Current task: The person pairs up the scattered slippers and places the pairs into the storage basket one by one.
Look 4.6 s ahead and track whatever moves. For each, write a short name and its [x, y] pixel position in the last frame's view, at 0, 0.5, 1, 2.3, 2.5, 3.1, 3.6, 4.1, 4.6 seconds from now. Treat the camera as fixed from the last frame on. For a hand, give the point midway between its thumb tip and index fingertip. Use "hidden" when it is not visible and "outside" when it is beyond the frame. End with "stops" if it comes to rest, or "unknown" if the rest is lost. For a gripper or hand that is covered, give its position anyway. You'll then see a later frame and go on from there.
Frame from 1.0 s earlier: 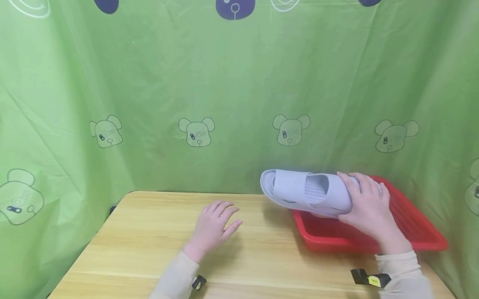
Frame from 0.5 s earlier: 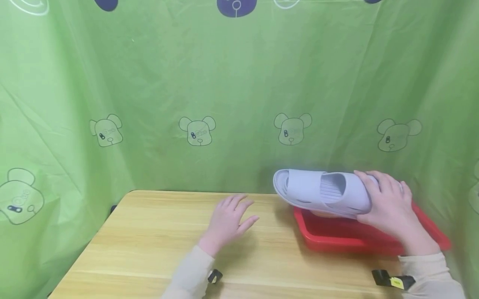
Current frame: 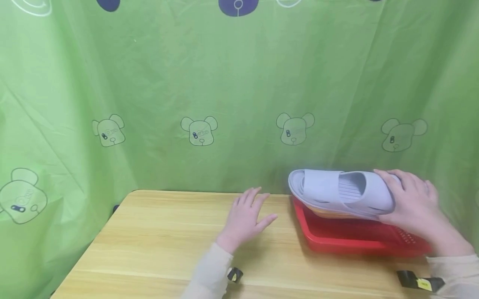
nested pair of lavender slippers: [350, 194] [362, 195] [369, 198] [364, 210] [365, 213] [366, 216] [364, 219] stops
left hand: [283, 203] [304, 211] [312, 210] [315, 206] stops
right hand: [386, 192] [396, 193] [403, 196] [393, 205] [393, 207] [393, 211] [388, 214] stops

